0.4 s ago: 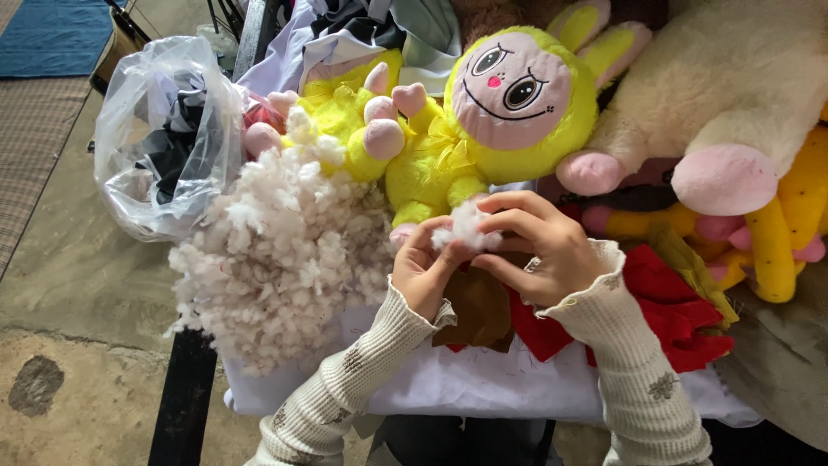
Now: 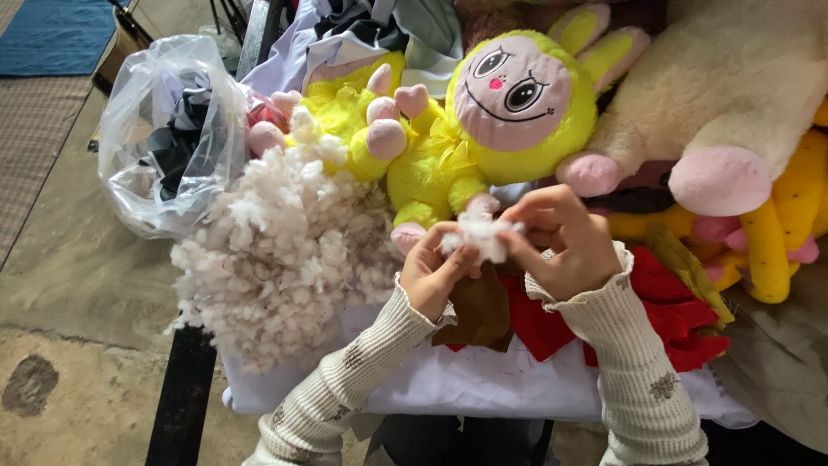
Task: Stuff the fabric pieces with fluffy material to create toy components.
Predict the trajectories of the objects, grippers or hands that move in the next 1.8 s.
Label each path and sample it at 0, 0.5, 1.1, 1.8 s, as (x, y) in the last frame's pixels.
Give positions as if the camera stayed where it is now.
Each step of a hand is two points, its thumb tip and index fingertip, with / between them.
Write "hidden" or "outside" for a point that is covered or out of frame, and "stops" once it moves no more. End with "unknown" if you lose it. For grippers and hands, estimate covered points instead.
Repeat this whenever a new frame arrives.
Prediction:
left hand: (468, 244)/(465, 228) (447, 236)/(462, 218) (456, 238)/(442, 221) (459, 241)/(454, 223)
right hand: (507, 232)/(517, 207) (490, 229)/(479, 209) (494, 228)/(498, 207) (535, 196)/(547, 181)

